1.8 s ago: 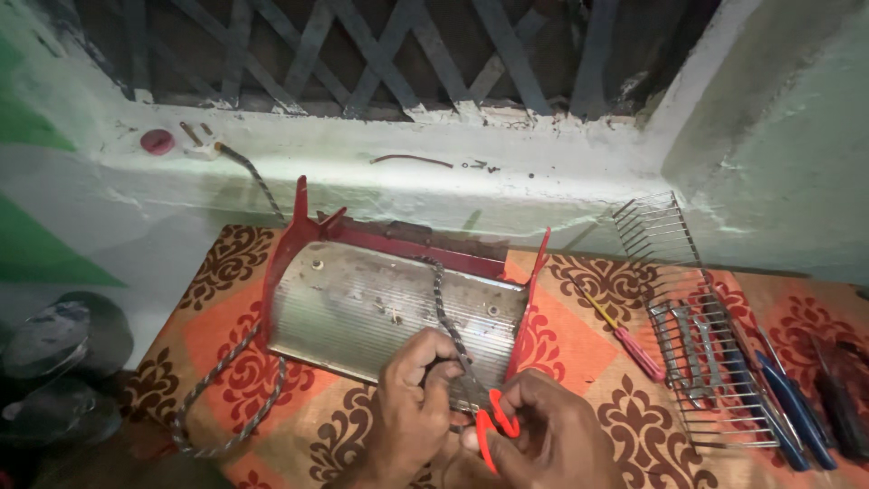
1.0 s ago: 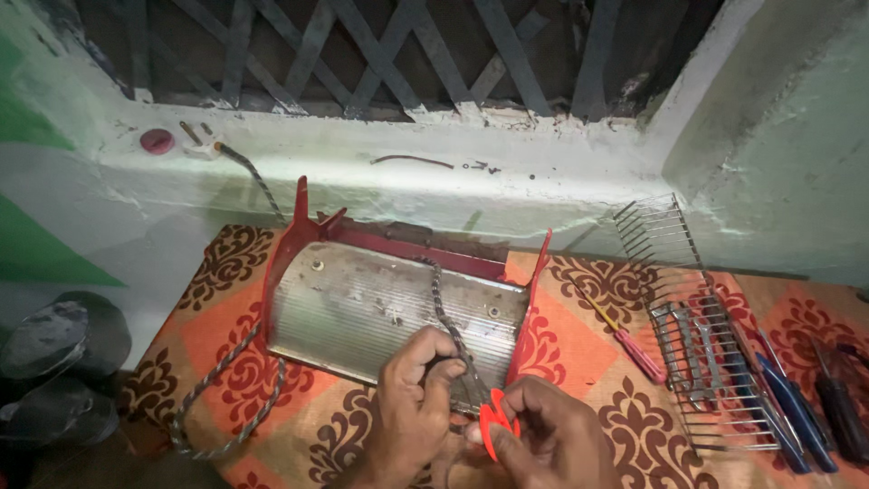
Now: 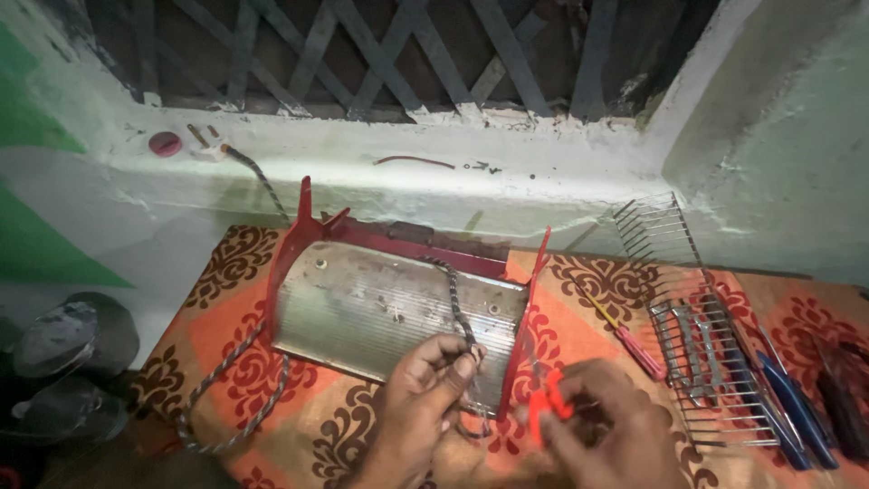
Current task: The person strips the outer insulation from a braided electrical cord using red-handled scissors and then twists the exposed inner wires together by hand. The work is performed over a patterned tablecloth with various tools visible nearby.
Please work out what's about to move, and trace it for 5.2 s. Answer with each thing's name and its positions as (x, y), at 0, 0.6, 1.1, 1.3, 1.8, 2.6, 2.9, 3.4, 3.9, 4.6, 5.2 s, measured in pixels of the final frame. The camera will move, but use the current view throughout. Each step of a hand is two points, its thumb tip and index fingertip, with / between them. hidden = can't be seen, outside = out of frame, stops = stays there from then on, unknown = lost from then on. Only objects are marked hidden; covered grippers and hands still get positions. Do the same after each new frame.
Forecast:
red-handled scissors: (545, 394) (571, 364) stops
braided electrical cord: (459, 315) (456, 316) (453, 317) (444, 318) (440, 321) (442, 324) (443, 325) (445, 323) stops
left hand: (469, 363)/(474, 357) (473, 382)/(472, 355) (467, 388)/(464, 359) (467, 389)/(461, 361) (452, 388)/(451, 385) (449, 393)/(453, 387) (451, 391)/(455, 386) (450, 380)/(456, 374) (457, 383)/(462, 368) (464, 395)/(462, 363) (468, 391)/(455, 379)
right hand: (545, 414)/(562, 398) (590, 372)/(582, 365) (491, 375)/(480, 357) (477, 377)/(470, 361) (468, 386)/(474, 370) (472, 384)/(481, 369) (476, 379)/(487, 365) (477, 409)/(483, 382) (474, 415)/(480, 388) (485, 398)/(493, 381) (496, 392)/(503, 383)

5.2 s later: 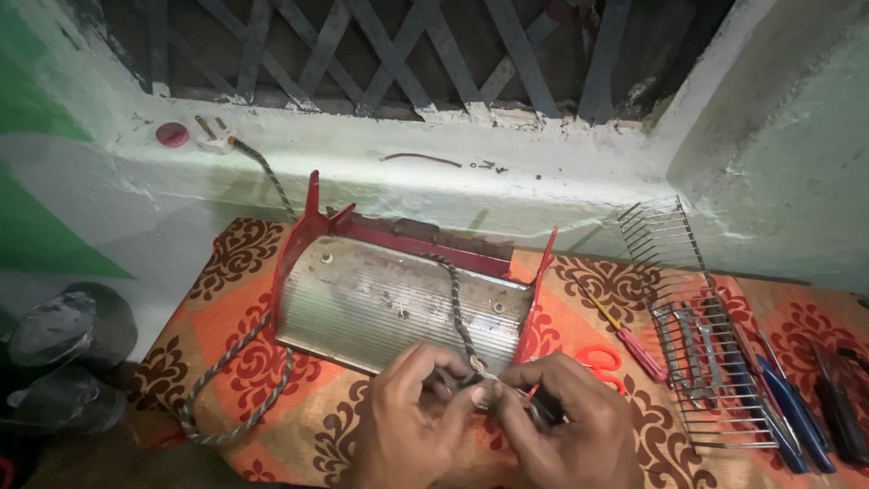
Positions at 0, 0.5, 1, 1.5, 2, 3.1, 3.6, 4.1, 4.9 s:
right hand: (504, 389)/(510, 381) (491, 407)/(495, 389) (492, 385)/(492, 368) (490, 385)/(498, 370) (487, 391)/(497, 371) (500, 379)/(516, 369) (489, 383)/(496, 370) (495, 381)/(510, 376) (488, 380)/(510, 382)

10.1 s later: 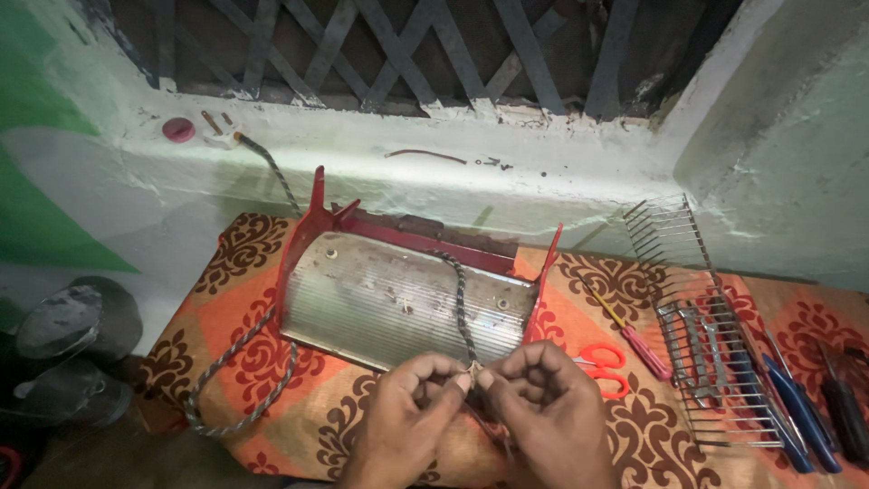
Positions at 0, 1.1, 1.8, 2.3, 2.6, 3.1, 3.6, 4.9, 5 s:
left hand: (465, 386)/(468, 380) (466, 395)/(455, 379) (463, 393)/(460, 376) (470, 396)/(461, 385) (453, 373)/(447, 366) (475, 389)/(477, 380) (477, 390)/(479, 382) (444, 365)/(443, 351) (431, 354)/(429, 338)
right hand: (490, 379)/(504, 372) (489, 380)/(504, 367) (493, 381)/(506, 368) (488, 382)/(505, 371) (495, 379)/(505, 365) (496, 382)/(503, 373) (503, 387)/(501, 364) (534, 360)/(536, 347) (548, 359)/(547, 346)

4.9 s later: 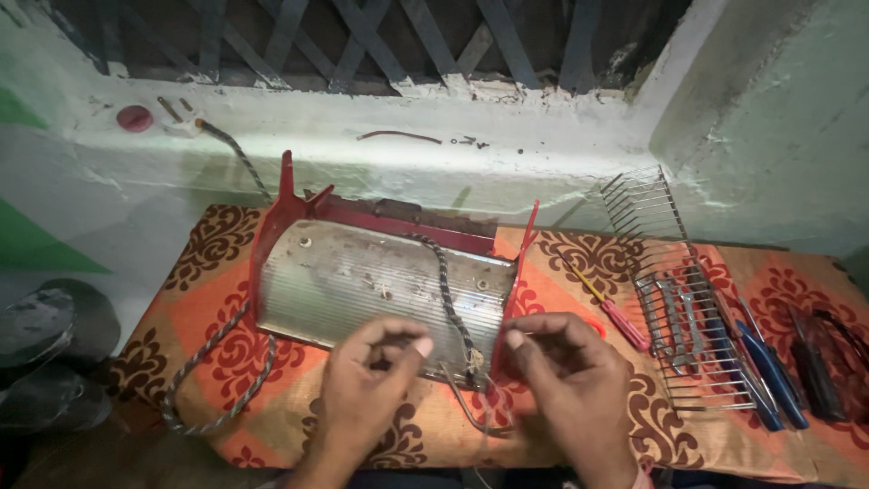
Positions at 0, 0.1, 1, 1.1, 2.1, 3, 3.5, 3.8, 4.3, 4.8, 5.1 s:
left hand: (426, 349)/(425, 335) (412, 339)/(410, 323) (457, 363)/(454, 350) (455, 364)/(451, 351) (456, 357)/(451, 344) (458, 363)/(458, 349) (458, 359)/(451, 350) (455, 359)/(450, 353) (451, 363)/(445, 353) stops
right hand: (515, 338)/(516, 326) (529, 337)/(527, 325) (475, 363)/(474, 347) (475, 363)/(474, 348) (520, 336)/(520, 321) (490, 360)/(485, 338) (479, 360)/(482, 337) (478, 362)/(485, 339) (475, 359)/(484, 347) (466, 360)/(475, 341) (463, 365)/(473, 342)

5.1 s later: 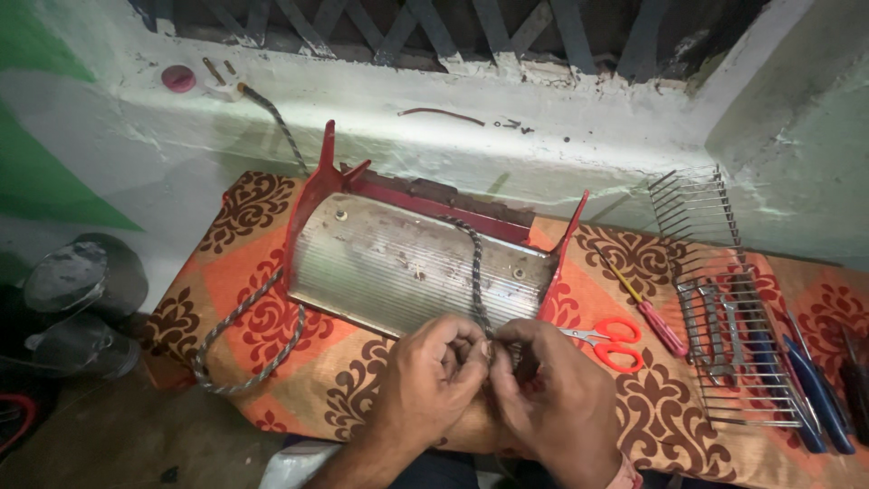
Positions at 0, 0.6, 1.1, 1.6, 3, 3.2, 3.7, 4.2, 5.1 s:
right hand: (498, 354)/(510, 332) (507, 345)/(528, 346) (513, 356)/(528, 344) (501, 357)/(517, 340) (499, 355)/(517, 337) (497, 356)/(513, 336) (504, 352)/(516, 332) (497, 354)/(509, 330) (506, 360)/(517, 341)

